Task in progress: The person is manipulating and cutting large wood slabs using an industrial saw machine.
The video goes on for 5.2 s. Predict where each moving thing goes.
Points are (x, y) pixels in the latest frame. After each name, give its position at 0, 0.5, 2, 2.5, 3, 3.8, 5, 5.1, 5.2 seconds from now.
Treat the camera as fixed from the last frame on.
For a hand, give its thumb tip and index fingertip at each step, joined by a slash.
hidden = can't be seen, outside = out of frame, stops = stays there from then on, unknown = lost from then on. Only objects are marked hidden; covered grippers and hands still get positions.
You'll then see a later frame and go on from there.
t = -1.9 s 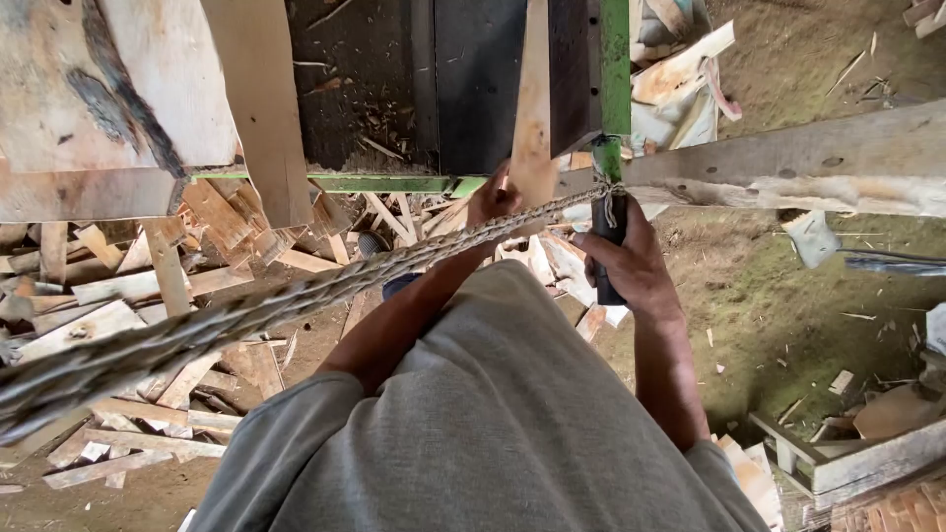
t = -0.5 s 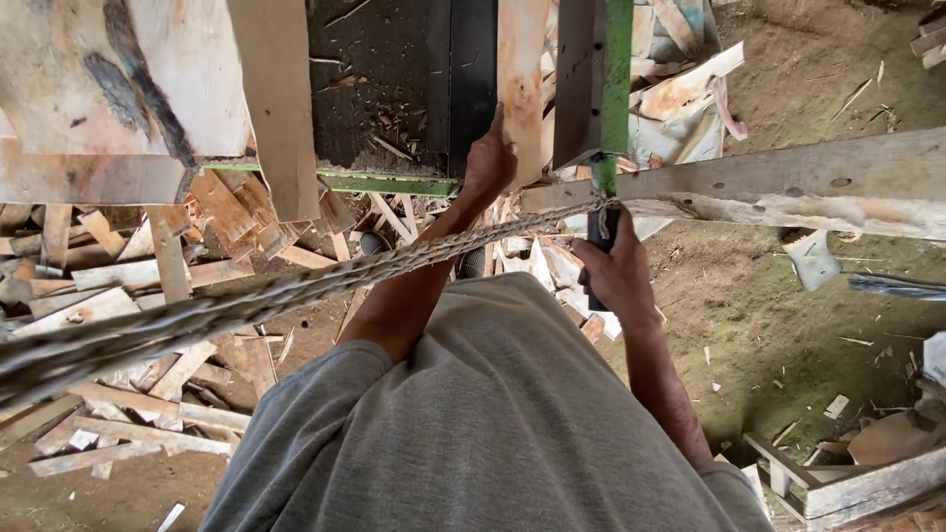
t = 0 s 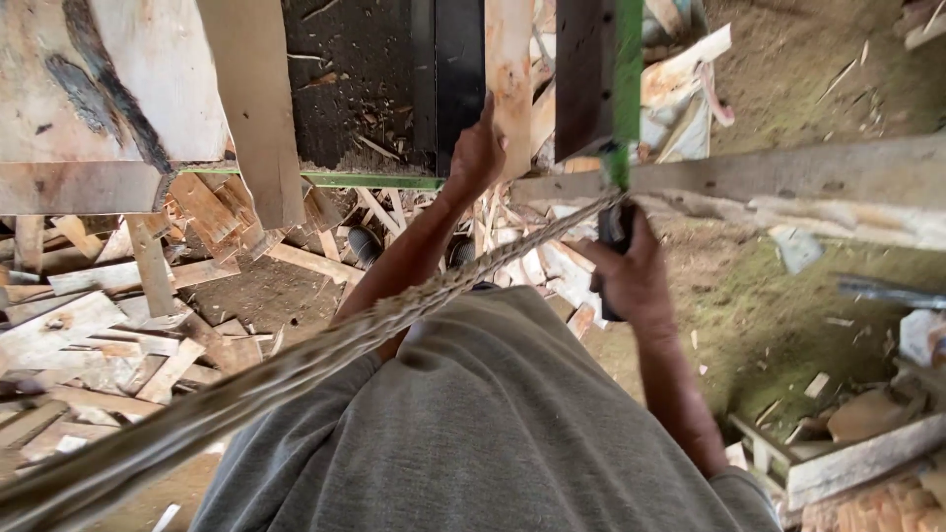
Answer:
green cutter blade lever with black handle: (621, 126) (591, 128) (594, 163) (594, 163) (594, 163) (594, 163) (593, 142) (637, 131) (625, 135)
narrow wood veneer strip: (508, 86) (518, 83) (497, 140) (491, 172) (477, 194) (468, 179) (259, 34) (266, 13) (272, 12)
left hand: (508, 139)/(489, 95) (511, 142)/(493, 96) (456, 225)/(452, 214) (454, 247)/(453, 248) (477, 241)/(471, 218) (464, 224)/(455, 207) (85, 24)/(82, 6) outside outside
right hand: (582, 242)/(604, 213) (559, 243)/(584, 225) (614, 224)/(586, 214) (510, 195)/(534, 161) (506, 201)/(518, 195) (520, 243)/(516, 241) (567, 249)/(596, 203) (590, 242)/(621, 198) (580, 240)/(606, 194)

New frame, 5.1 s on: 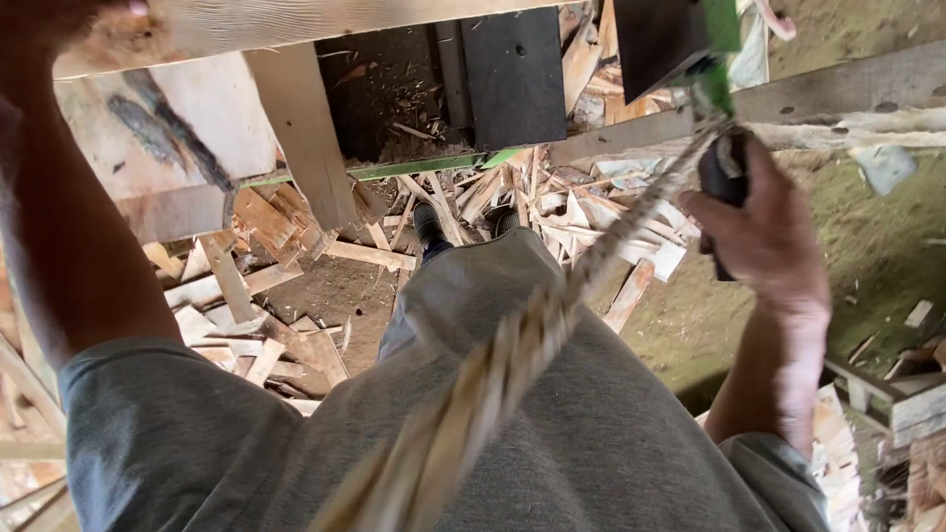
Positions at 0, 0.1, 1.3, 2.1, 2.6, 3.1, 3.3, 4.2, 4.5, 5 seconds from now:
green cutter blade lever with black handle: (709, 66) (696, 72) (648, 83) (665, 91) (662, 86) (625, 96) (614, 85) (670, 145) (680, 145) (620, 117)
narrow wood veneer strip: (281, 21) (284, 19) (446, 103) (510, 83) (533, 53) (545, 65) (537, 54) (524, 72) (534, 71) (538, 70)
left hand: (110, 29)/(102, 14) (133, 18)/(126, 5) (443, 176)/(466, 154) (517, 169)/(488, 118) (530, 110)/(503, 53) (519, 133)/(512, 76) (527, 133)/(510, 80) (520, 146)/(506, 108) (540, 128)/(522, 81) (520, 133)/(506, 90)
right hand: (681, 198)/(707, 144) (672, 198)/(691, 143) (615, 216)/(641, 197) (627, 216)/(649, 177) (626, 212)/(652, 169) (598, 229)/(617, 202) (587, 225)/(606, 201) (615, 223)/(633, 194) (624, 224)/(644, 191) (587, 237)/(604, 203)

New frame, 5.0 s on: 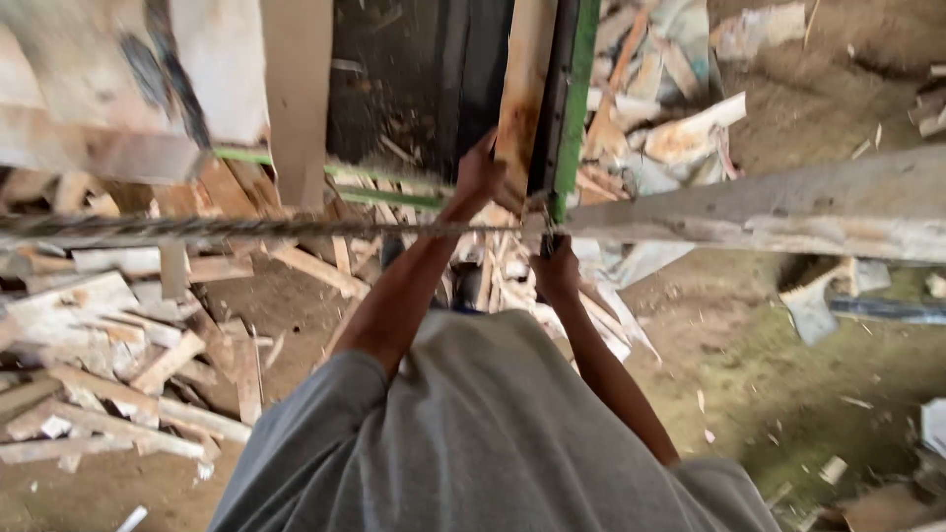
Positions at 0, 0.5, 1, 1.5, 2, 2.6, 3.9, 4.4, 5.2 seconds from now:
green cutter blade lever with black handle: (568, 130) (614, 104) (615, 61) (411, 81) (107, 58) stops
narrow wood veneer strip: (525, 96) (511, 86) (499, 79) (408, 100) (156, 243) (242, 177) (111, 235) (12, 201) hidden
left hand: (497, 146)/(494, 106) (491, 135)/(486, 96) (468, 164)/(470, 123) (267, 238)/(288, 187) outside (260, 215)/(257, 207) (188, 288)/(197, 277) (95, 251)/(125, 250) (107, 167)/(121, 155)
right hand: (534, 255)/(556, 230) (548, 236)/(572, 220) (549, 234)/(577, 217) (525, 218)/(593, 208) (387, 124)/(376, 108) (298, 220)/(302, 215) (341, 297)/(331, 292) (270, 273)/(270, 269) (196, 165)/(176, 114)

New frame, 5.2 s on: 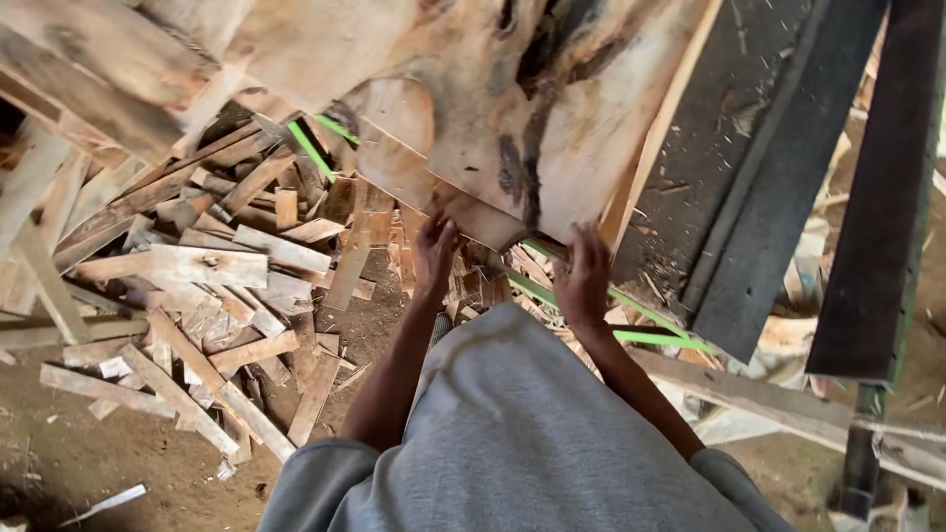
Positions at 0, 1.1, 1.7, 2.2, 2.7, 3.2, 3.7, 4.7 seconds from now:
large wood veneer sheet with holes: (569, 103) (564, 128) (542, 108) (551, 123) (592, 151) (620, 161) (682, 192) (702, 189)
left hand: (450, 223)/(447, 212) (471, 144)/(462, 146) (601, 215)/(588, 227) (674, 287)/(677, 268) (677, 346)/(683, 320) (593, 303)/(579, 277) (722, 353)/(699, 328) (512, 260)/(502, 254)
right hand: (549, 258)/(573, 222) (634, 262)/(673, 249) (623, 287)/(660, 267) (658, 279)/(675, 259) (675, 290)/(723, 259) (708, 315)/(727, 291) (703, 321)/(706, 290) (703, 254)/(690, 265)

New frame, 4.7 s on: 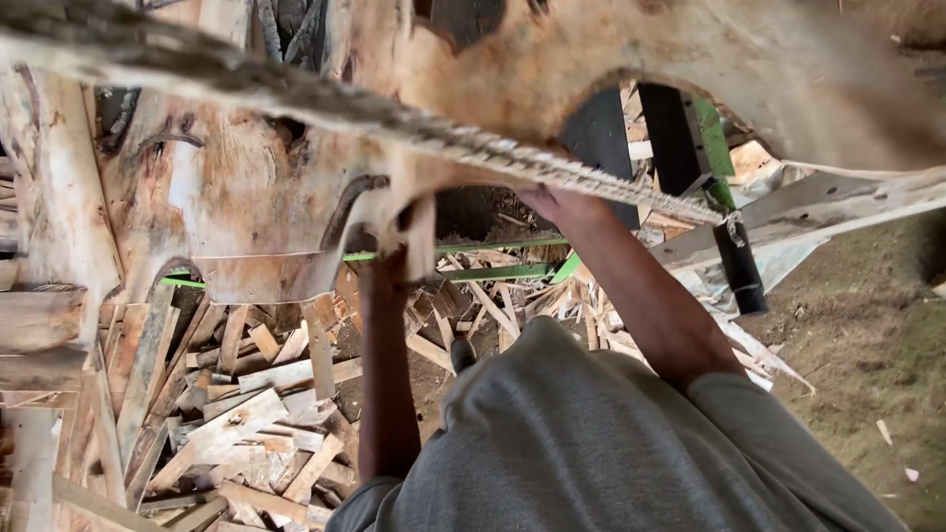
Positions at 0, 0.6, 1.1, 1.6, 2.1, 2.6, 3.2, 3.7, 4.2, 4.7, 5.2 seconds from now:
green cutter blade lever with black handle: (709, 170) (709, 170) (709, 170) (709, 170) (709, 170) outside outside (904, 52) (897, 54) (868, 53) (824, 59)
large wood veneer sheet with holes: (517, 89) (409, 122) (357, 133) (453, 154) (467, 133) (410, 92) (565, 131) (477, 141) (450, 158) (465, 160) (441, 160)
left hand: (405, 249)/(400, 249) (331, 298)/(396, 281) (142, 291)/(230, 231) (285, 266)/(311, 235) (328, 227)/(321, 199) (309, 189)/(313, 180) (526, 245)/(526, 228) (574, 266)/(590, 257) (590, 252)/(595, 244) (545, 221)/(493, 202) (557, 209)/(502, 185)
right hand: (528, 143)/(524, 159) (139, 201)/(147, 198) (196, 227)/(198, 227) (355, 298)/(357, 296) (790, 268)/(832, 257) (831, 193)/(822, 190) (855, 186)/(826, 170) (799, 209)/(774, 185) (796, 204)/(780, 186) (772, 215)/(754, 196) (747, 211)/(742, 202)

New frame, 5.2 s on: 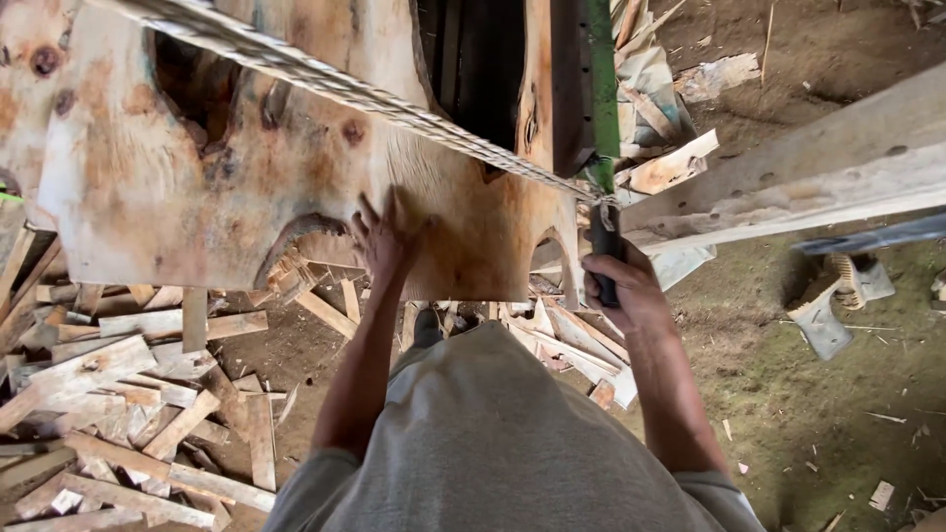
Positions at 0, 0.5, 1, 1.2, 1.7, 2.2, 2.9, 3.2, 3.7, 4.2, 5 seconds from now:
green cutter blade lever with black handle: (599, 133) (589, 126) (586, 124) (585, 118) (568, 135) (555, 154) (546, 166) (558, 137) stops
large wood veneer sheet with holes: (310, 155) (325, 149) (319, 141) (317, 139) (327, 130) (314, 95) (325, 88) (307, 87) (317, 146) (298, 164) (296, 178)
left hand: (434, 223)/(383, 190) (403, 250)/(396, 253) (415, 267)/(409, 266) (423, 249)/(419, 250) (423, 246)/(392, 222) (422, 135)/(414, 128) (425, 118)/(414, 117) (408, 132)/(401, 123) (414, 248)/(409, 253) (373, 256)/(366, 252) (467, 284)/(456, 241)
right hand: (586, 259)/(587, 248) (583, 266)/(585, 256) (575, 259)/(575, 232) (580, 251)/(579, 227) (552, 271)/(563, 275) (536, 269)/(551, 265) (523, 275)/(540, 270) (542, 258)/(560, 256) (537, 267)/(555, 261) (543, 264)/(555, 260) (546, 264)/(562, 259)

